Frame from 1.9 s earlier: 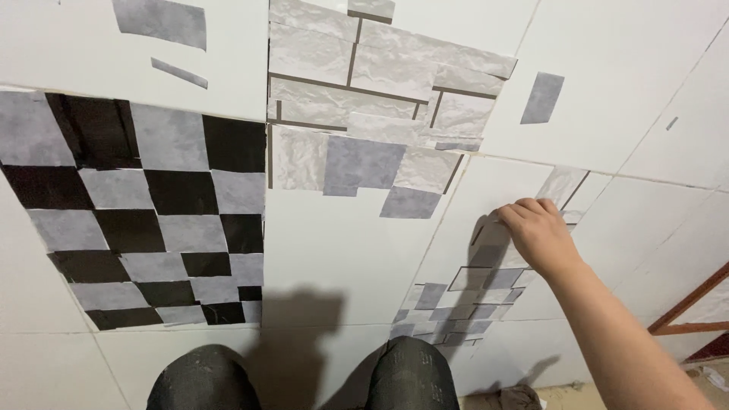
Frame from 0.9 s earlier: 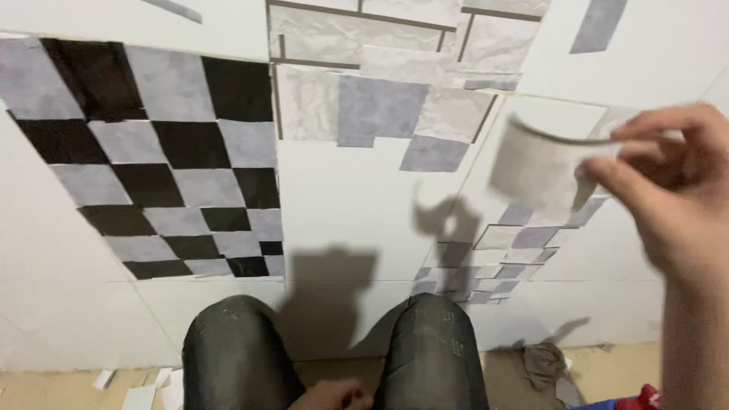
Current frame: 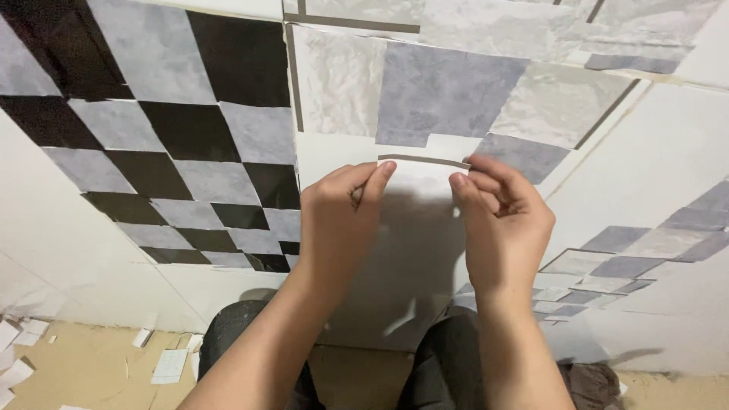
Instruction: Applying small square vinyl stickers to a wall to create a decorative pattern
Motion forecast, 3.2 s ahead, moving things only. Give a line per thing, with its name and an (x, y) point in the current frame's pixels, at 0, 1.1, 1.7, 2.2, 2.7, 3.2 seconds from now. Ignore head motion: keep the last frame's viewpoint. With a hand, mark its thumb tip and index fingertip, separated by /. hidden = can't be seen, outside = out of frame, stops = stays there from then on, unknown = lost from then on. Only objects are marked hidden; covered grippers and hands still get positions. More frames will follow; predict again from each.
beige marble sticker with dark edge: (421, 186) (420, 175) (418, 175) (422, 176) stops
left hand: (384, 165)/(386, 177) (383, 150)/(374, 176) (379, 150)/(369, 178) (385, 153)/(367, 172) (386, 150)/(370, 171) (385, 148)/(367, 181)
right hand: (455, 178)/(472, 161) (463, 168)/(467, 166) (463, 165)/(466, 164) (466, 164)/(470, 163) stops

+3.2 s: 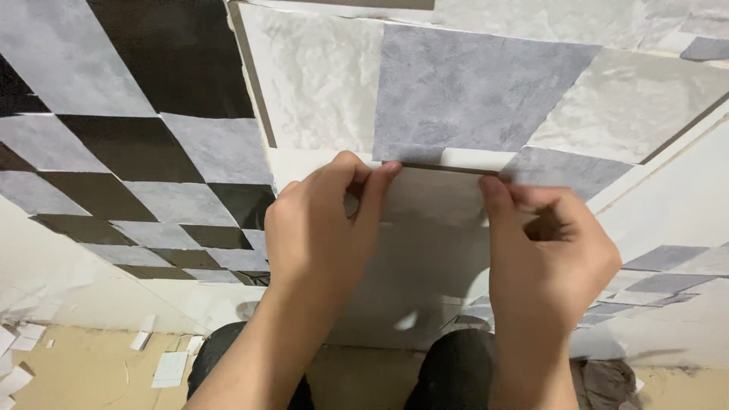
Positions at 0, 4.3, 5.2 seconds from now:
beige marble sticker with dark edge: (436, 196) (426, 176) (426, 176)

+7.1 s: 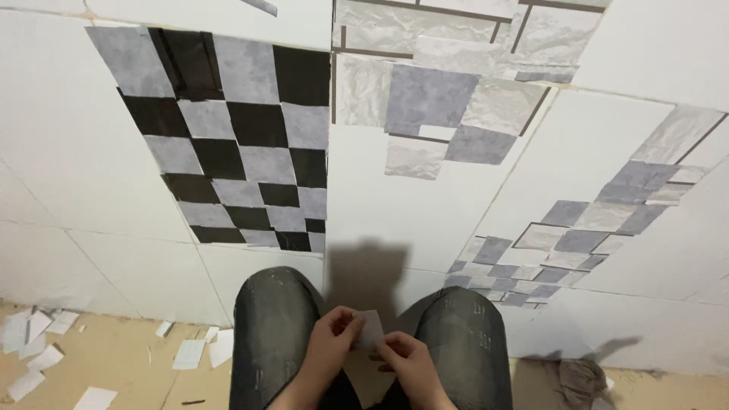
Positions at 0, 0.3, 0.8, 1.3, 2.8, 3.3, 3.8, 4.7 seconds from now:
small blue-gray vinyl sticker: (368, 330) (374, 331) (364, 235) (371, 159) (373, 152) stops
left hand: (361, 317)/(361, 326) (370, 324)/(371, 323) (360, 235)/(350, 210) (364, 165)/(369, 146) (373, 159)/(374, 140) (375, 160)/(376, 140) (378, 161)/(376, 140) (387, 173)/(385, 140)
right hand: (377, 341)/(375, 348) (382, 342)/(379, 345) (392, 331)/(384, 328) (370, 351)/(363, 361) (358, 374)/(357, 386) (358, 374)/(358, 387) (358, 378)/(356, 388) (358, 381)/(355, 386)

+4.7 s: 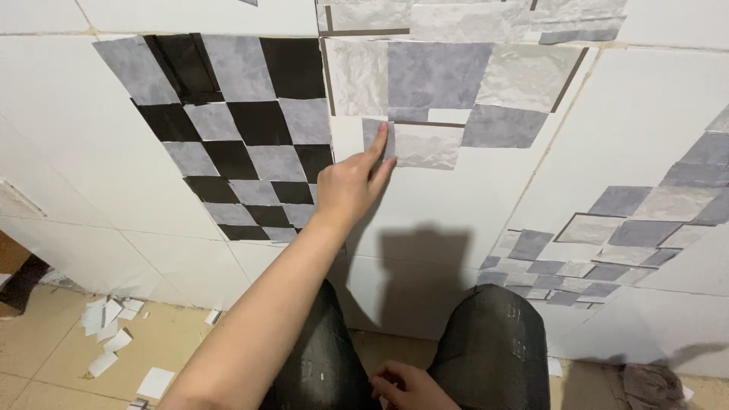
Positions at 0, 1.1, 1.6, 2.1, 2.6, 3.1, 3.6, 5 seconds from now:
left hand: (394, 163)/(387, 127) (389, 193)/(379, 154) (405, 199)/(380, 147) (397, 341)/(398, 305) (403, 357)/(408, 323) (402, 377)/(411, 337) (399, 381)/(412, 341) (402, 393)/(409, 350)
right hand: (373, 381)/(370, 386) (372, 379)/(370, 386) (373, 382)/(382, 393) (575, 241)/(586, 228) (613, 209)/(612, 190) (613, 213)/(619, 189) (609, 211)/(618, 189) (615, 205)/(607, 189)

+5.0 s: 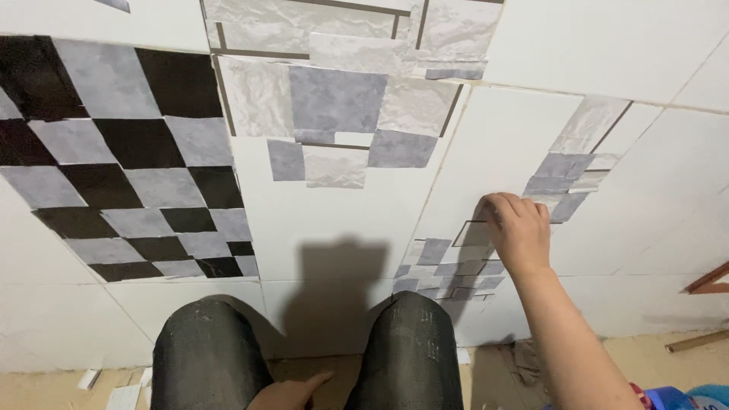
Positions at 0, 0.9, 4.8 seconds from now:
left hand: outside/(334, 372) outside/(333, 377) outside

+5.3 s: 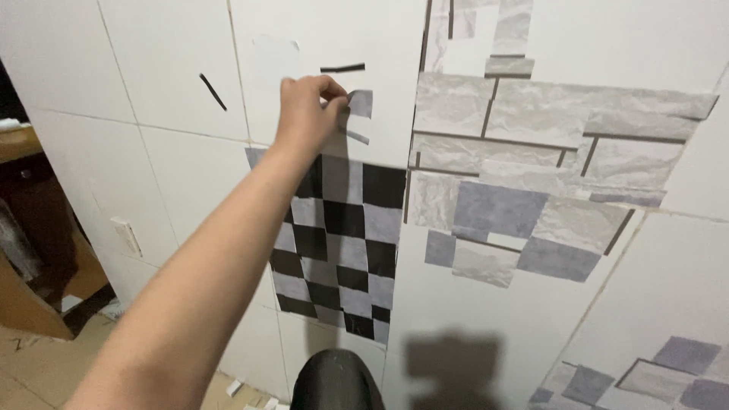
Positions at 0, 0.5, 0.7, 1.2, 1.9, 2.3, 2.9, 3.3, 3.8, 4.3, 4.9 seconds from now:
small blue-gray vinyl sticker: (358, 104) (384, 258) (418, 274) (420, 256) (427, 252) stops
left hand: (341, 101)/(346, 98) (381, 245)/(379, 238) (410, 265)/(410, 264) (410, 249)/(409, 252) (418, 231)/(419, 234) (424, 231)/(420, 233) (423, 229)/(420, 232) stops

